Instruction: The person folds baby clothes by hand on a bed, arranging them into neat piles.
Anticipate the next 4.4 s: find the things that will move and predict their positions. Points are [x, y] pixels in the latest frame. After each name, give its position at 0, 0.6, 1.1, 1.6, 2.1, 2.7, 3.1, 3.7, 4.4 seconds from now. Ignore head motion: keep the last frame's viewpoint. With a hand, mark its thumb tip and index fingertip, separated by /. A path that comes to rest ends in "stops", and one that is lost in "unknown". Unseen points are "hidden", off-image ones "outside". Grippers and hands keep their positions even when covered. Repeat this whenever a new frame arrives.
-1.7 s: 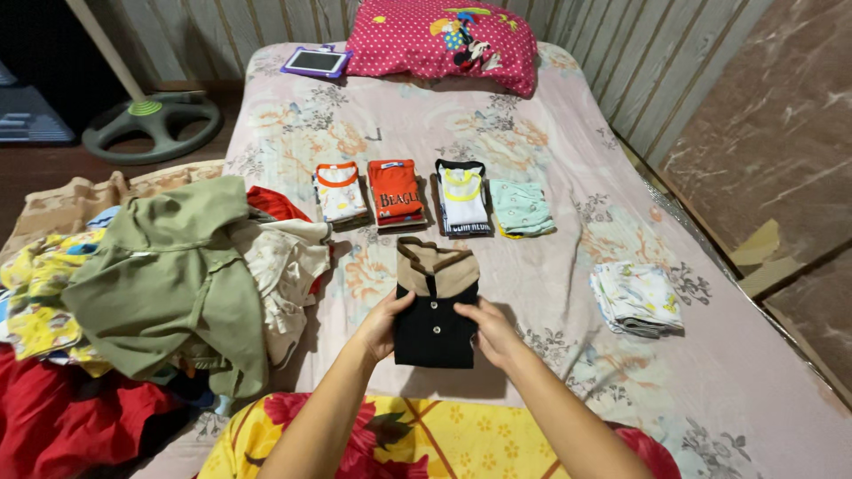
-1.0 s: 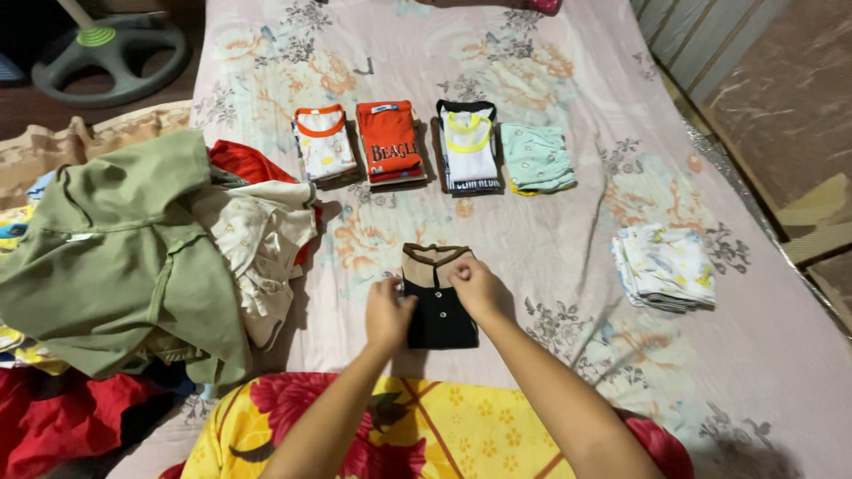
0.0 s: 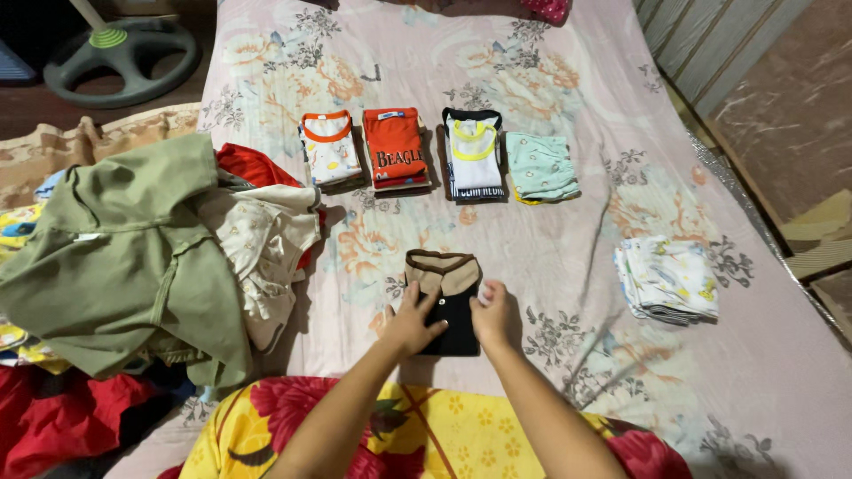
black buttoned shirt with tan collar: [443, 302] [446, 319] [436, 298] [414, 143] [404, 139] [398, 123] [394, 146] stops
olive green garment: [130, 266] [130, 266] [130, 266] [130, 266] [130, 266] [130, 266] [194, 254] [262, 270] [435, 267]
left hand: [440, 329]/[431, 294] [424, 338]/[426, 336] [409, 331]/[397, 280] [392, 177]/[376, 129] [390, 168]/[372, 138] [349, 187]/[336, 144] [188, 235]/[145, 187] [177, 211]/[170, 206] [377, 251]/[371, 255]
right hand: [472, 297]/[488, 284] [467, 314]/[462, 322] [457, 313]/[448, 279] [431, 158]/[425, 130] [417, 146]/[431, 126] [361, 154]/[363, 118] [243, 247]/[222, 186] [198, 214]/[197, 201] [497, 235]/[491, 232]

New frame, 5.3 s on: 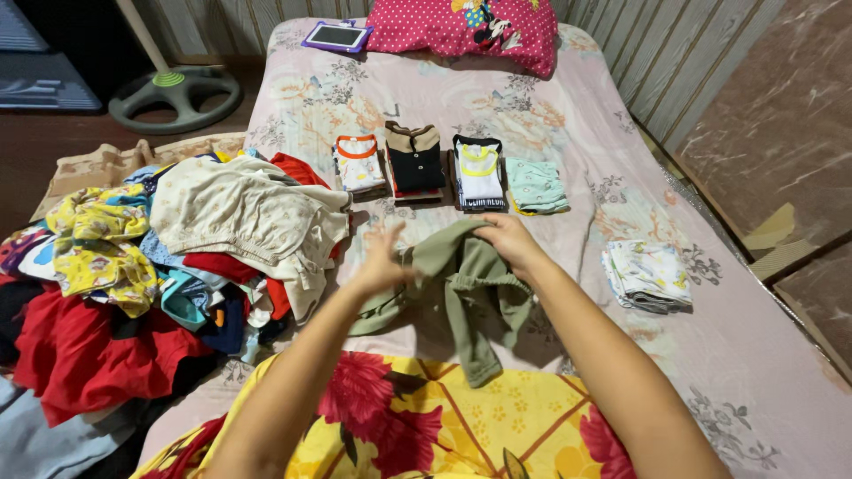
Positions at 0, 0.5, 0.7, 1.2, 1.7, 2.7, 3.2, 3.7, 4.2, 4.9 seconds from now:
olive green garment: [459, 286] [470, 254] [475, 240] [471, 238] [410, 238] [317, 80] [291, 120] stops
cream patterned baby pants: [250, 220] [250, 220] [250, 220] [250, 220] [250, 220] [250, 220] [250, 220] [239, 191] [237, 201] [356, 186]
left hand: [418, 268]/[402, 225] [475, 306]/[437, 240] [486, 290]/[469, 241] [442, 219]/[474, 223] [360, 224]/[386, 227] [292, 52]/[238, 46] [289, 151]/[250, 108] [237, 247]/[241, 229] [227, 236]/[229, 234] [316, 144]/[294, 139]
right hand: [475, 232]/[468, 231] [488, 209]/[476, 201] [504, 204]/[490, 194] [518, 233]/[484, 238] [436, 216]/[418, 210] [335, 56]/[355, 55] [328, 140]/[344, 119] [274, 257]/[268, 233] [283, 235]/[288, 222] [392, 120]/[402, 132]

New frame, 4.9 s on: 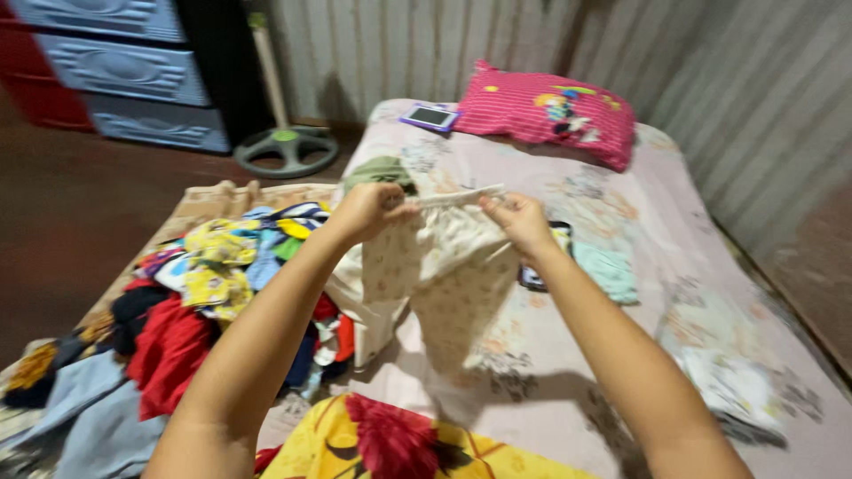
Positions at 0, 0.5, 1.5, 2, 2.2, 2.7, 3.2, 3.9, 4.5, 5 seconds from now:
cream patterned baby pants: [446, 259] [599, 338] [538, 360] [527, 345] [530, 328] [513, 300] [535, 298] [561, 315] [560, 334] [534, 354]
left hand: [417, 218]/[398, 211] [544, 250]/[537, 240] [528, 254]/[520, 266] [532, 255]/[532, 253] [531, 243]/[537, 235] [504, 234]/[512, 223] [467, 257]/[479, 251] [506, 250]/[511, 243] [468, 325]/[478, 319] [453, 346]/[449, 340]
right hand: [484, 203]/[490, 214] [577, 255]/[576, 252] [530, 274]/[536, 269] [565, 275]/[559, 269] [572, 290]/[562, 304] [550, 287]/[532, 288] [611, 280]/[604, 280] [617, 314]/[621, 307] [571, 386]/[572, 377] [615, 367]/[626, 366]

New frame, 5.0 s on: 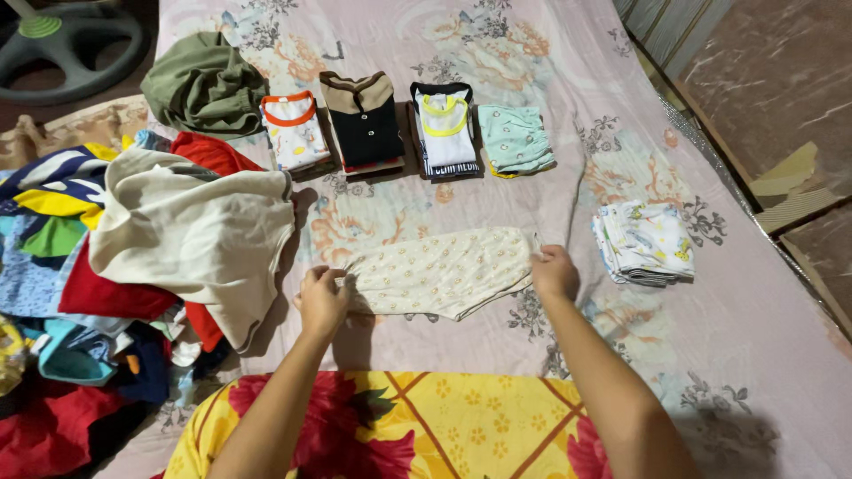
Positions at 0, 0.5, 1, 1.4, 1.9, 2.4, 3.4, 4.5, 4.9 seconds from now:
cream patterned baby pants: [439, 273] [443, 275] [447, 272] [443, 265] [442, 276] [440, 273] [428, 276] [415, 277] [367, 286]
left hand: [348, 284]/[344, 277] [388, 278]/[388, 273] [450, 302]/[446, 301] [464, 304]/[463, 301] [467, 324]/[468, 323] [502, 271]/[498, 240] [426, 274]/[421, 273] [413, 254]/[413, 254] [350, 274]/[349, 271]
right hand: [532, 256]/[544, 251] [525, 260]/[545, 265] [536, 257]/[550, 267] [542, 250]/[547, 255] [527, 265]/[529, 264] [536, 261]/[535, 251] [487, 260]/[486, 247] [444, 265]/[441, 244] [383, 287]/[387, 256]

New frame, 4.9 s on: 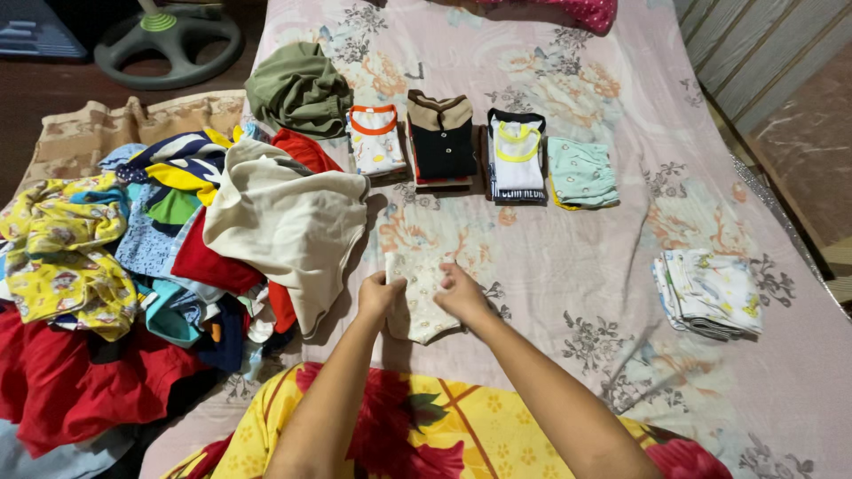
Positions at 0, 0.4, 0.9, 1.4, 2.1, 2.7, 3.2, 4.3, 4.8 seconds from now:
cream patterned baby pants: [419, 295] [421, 299] [460, 294] [477, 282] [458, 292] [472, 295] [530, 322] [720, 284] [743, 273]
left hand: [404, 282]/[402, 279] [401, 289]/[391, 284] [437, 283]/[428, 286] [470, 259]/[468, 260] [436, 294]/[424, 299] [442, 288]/[437, 291] [496, 303]/[519, 300] [688, 312]/[674, 273] [709, 297]/[735, 260]
right hand: [436, 299]/[442, 270] [449, 300]/[463, 286] [498, 287]/[506, 275] [529, 289]/[532, 276] [453, 302]/[457, 273] [464, 290]/[464, 276] [556, 298]/[539, 293] [730, 293]/[737, 277] [735, 282]/[763, 261]

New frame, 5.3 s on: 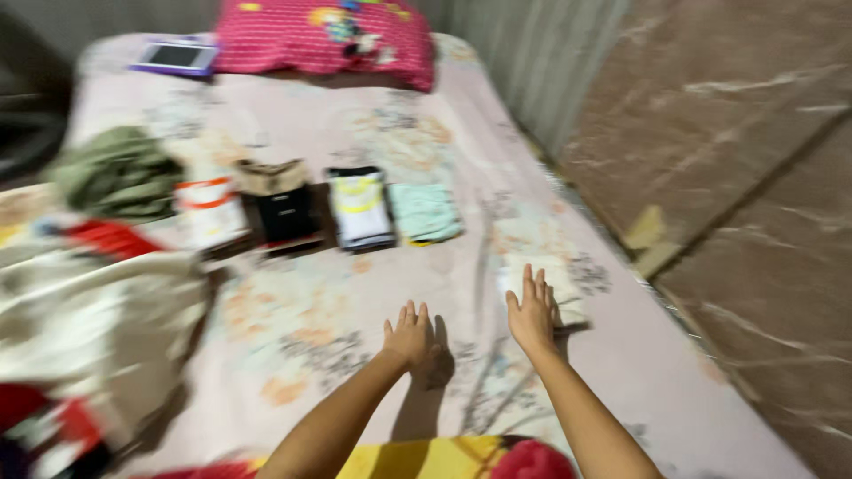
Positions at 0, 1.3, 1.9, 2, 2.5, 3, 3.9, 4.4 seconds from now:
cream T-shirt with dark printed band: [100, 333] [276, 300] [350, 306] [343, 293] [358, 291] [403, 313] [357, 313] [325, 326]
left hand: [438, 350]/[421, 305] [135, 279]/[137, 271] [278, 286]/[272, 277] [260, 271]/[258, 260] [180, 244]/[179, 240] [278, 298]/[271, 265] [214, 271]/[227, 278] [203, 276]/[224, 279]
right hand: [507, 294]/[530, 265] [249, 287]/[245, 291] [316, 339]/[318, 306] [356, 327]/[358, 311] [410, 294]/[411, 280] [417, 289]/[419, 270] [435, 305]/[433, 294] [416, 332]/[411, 321]

